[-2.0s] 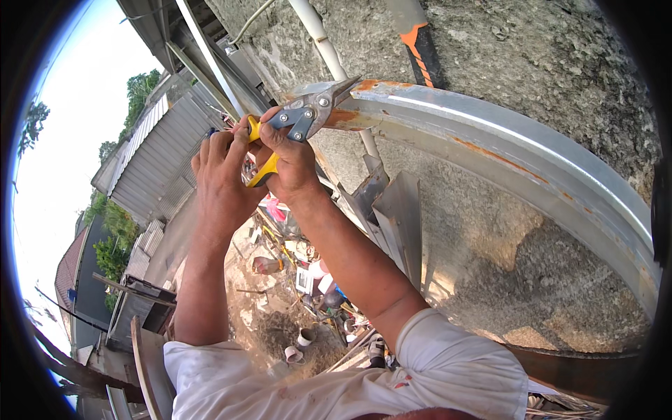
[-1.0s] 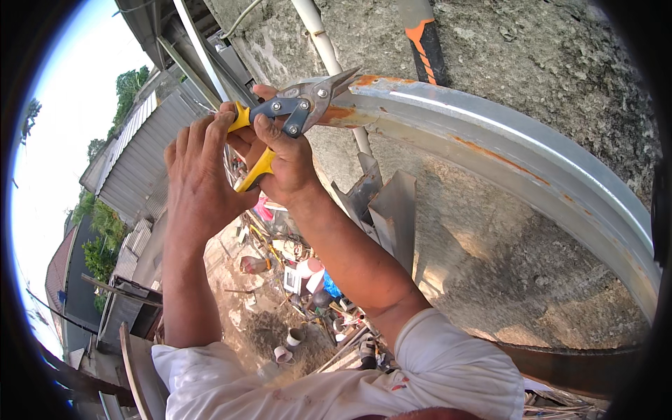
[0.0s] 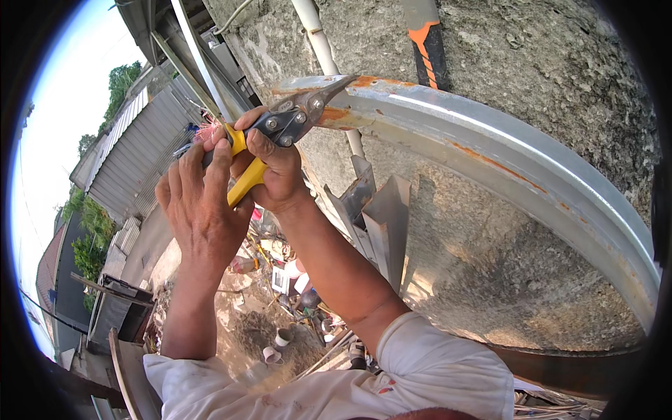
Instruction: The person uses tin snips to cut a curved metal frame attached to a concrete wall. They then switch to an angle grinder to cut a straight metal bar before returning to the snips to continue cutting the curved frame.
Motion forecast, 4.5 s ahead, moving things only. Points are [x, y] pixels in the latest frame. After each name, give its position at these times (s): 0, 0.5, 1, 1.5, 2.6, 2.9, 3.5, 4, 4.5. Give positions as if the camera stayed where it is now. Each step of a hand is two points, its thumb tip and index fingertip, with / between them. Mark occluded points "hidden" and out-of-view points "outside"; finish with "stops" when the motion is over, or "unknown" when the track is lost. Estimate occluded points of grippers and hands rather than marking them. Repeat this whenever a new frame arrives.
yellow-handled tin snips: [279, 126] [340, 242] hidden hidden hidden hidden hidden hidden hidden
rusty curved metal frame: [481, 147] [481, 147] [473, 135] [472, 138] [485, 144] [485, 139] [463, 137] [464, 135] [450, 129]
left hand: [233, 196]/[222, 141] [224, 238]/[227, 157] [320, 71]/[316, 75] [312, 88]/[315, 93] [317, 93]/[314, 88] [319, 102]/[311, 94] [325, 55]/[323, 57] [331, 83]/[321, 106] [321, 55]/[300, 33]
right hand: [256, 138]/[241, 120] [306, 258]/[300, 222] unknown

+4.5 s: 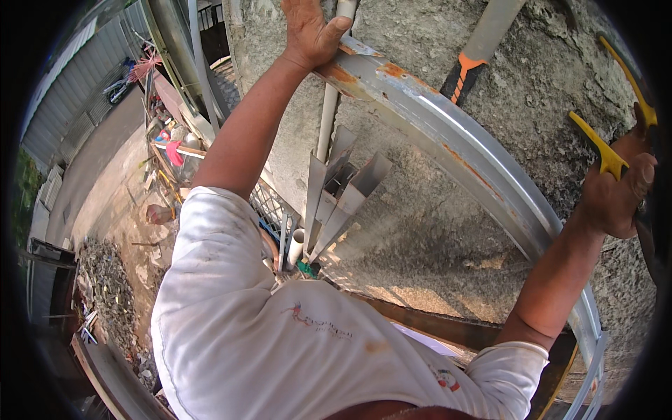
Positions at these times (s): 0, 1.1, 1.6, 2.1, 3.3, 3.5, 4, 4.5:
yellow-handled tin snips: [630, 163] [647, 194] [650, 207] [649, 205] [639, 193] stops
left hand: [347, 21]/outside [368, 41]/[344, 23] [366, 53]/[343, 23] [363, 69]/[343, 56] [342, 43]/[342, 31] [368, 66]/[341, 55] [340, 41]/[342, 31] [347, 39]/[343, 27]
right hand: [648, 163]/[645, 133] [625, 139]/[650, 168] [629, 145]/[652, 173] [629, 143]/[648, 170] unknown

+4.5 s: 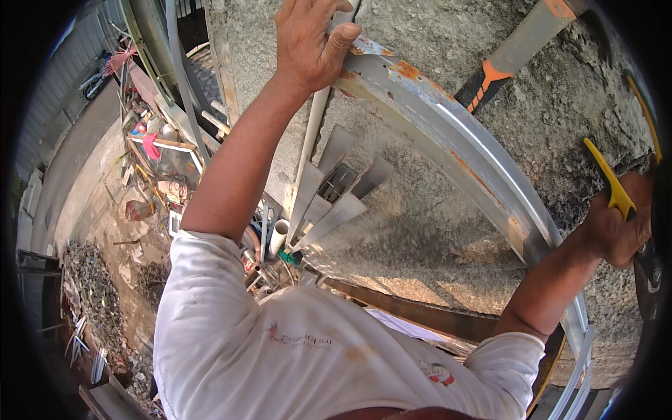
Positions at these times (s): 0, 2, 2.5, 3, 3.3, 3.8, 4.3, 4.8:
yellow-handled tin snips: [630, 212] hidden hidden [629, 212] [650, 244] [653, 242] [653, 227] [653, 236]
rusty curved metal frame: [458, 136] [465, 139] [463, 138] [458, 135] [457, 140] [446, 131] [443, 116] [452, 133]
left hand: [362, 30]/[352, 15] [367, 47]/[337, 41] [371, 37]/[346, 28] [357, 33]/[348, 17] [368, 53]/[337, 48] [348, 26]/[337, 6] [273, 3]/[301, 19] [286, 25]/[288, 58]

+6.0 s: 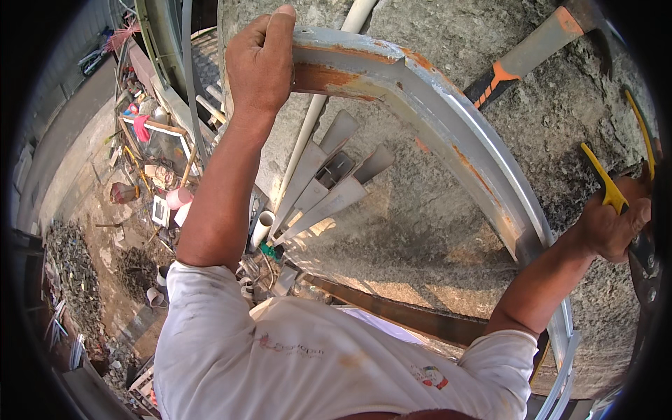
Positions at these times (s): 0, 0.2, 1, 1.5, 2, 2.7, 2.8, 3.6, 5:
yellow-handled tin snips: [638, 236] [642, 242] [641, 242] [646, 246] [651, 238] stops
rusty curved metal frame: [458, 128] [454, 125] [450, 124] [441, 117] [441, 116] [417, 107] [421, 108] [433, 112] [438, 119]
left hand: [282, 5]/[284, 33] outside/[283, 22] outside/[292, 5] [286, 7]/[284, 26] outside [351, 31]/[328, 45] [354, 25]/[331, 38] [363, 6]/[343, 15] [358, 4]/[345, 12]
right hand: [625, 165]/[642, 192] [625, 167]/[645, 193] [624, 162]/[647, 199] [627, 171]/[643, 207] unknown

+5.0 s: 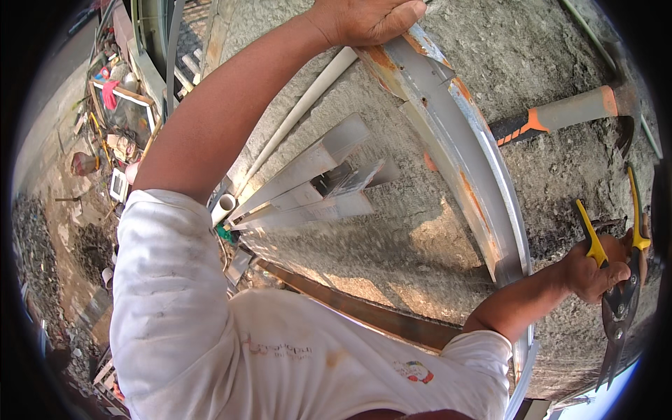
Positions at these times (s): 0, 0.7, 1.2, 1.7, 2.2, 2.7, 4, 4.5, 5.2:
yellow-handled tin snips: [620, 289] [621, 291] [619, 292] [619, 291] [617, 292] [619, 295] [614, 299] [609, 303] [605, 305]
rusty curved metal frame: [462, 149] [460, 148] [461, 145] [472, 154] [477, 157] [468, 150] stops
left hand: [420, 11]/[397, 12] [417, 13]/[391, 13] [427, 16]/[396, 14] [430, 64]/[392, 45] [426, 84]/[378, 56] [420, 32]/[385, 24] [416, 21]/[389, 17] [419, 6]/[397, 9] [418, 10]/[401, 12]
right hand: [628, 267]/[636, 256] [629, 274]/[636, 255] [628, 276]/[634, 261] [620, 243]/[631, 256] [625, 271]/[634, 259] [624, 264]/[637, 266] [610, 235]/[617, 271] [606, 237]/[614, 276] [604, 237]/[612, 280]

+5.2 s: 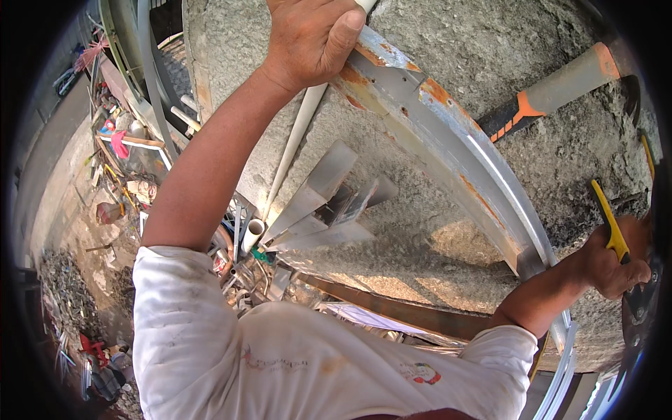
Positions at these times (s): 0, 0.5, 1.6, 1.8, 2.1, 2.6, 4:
yellow-handled tin snips: [634, 286] [635, 283] [633, 282] [636, 279] [638, 278] [637, 279] [639, 268]
rusty curved metal frame: [462, 151] [464, 151] [472, 163] [471, 160] [467, 156] [467, 153] [461, 147]
left hand: [364, 14]/[353, 19] [367, 36]/[350, 27] [367, 80]/[344, 64] [369, 61]/[347, 38] [361, 36]/[353, 23] [375, 28]/[344, 36] [378, 13]/[345, 26]
right hand: [627, 208]/[640, 256] [624, 203]/[640, 255] [625, 206]/[639, 250] [627, 204]/[641, 246] [630, 202]/[640, 243] [619, 196]/[647, 254] [627, 200]/[641, 233]

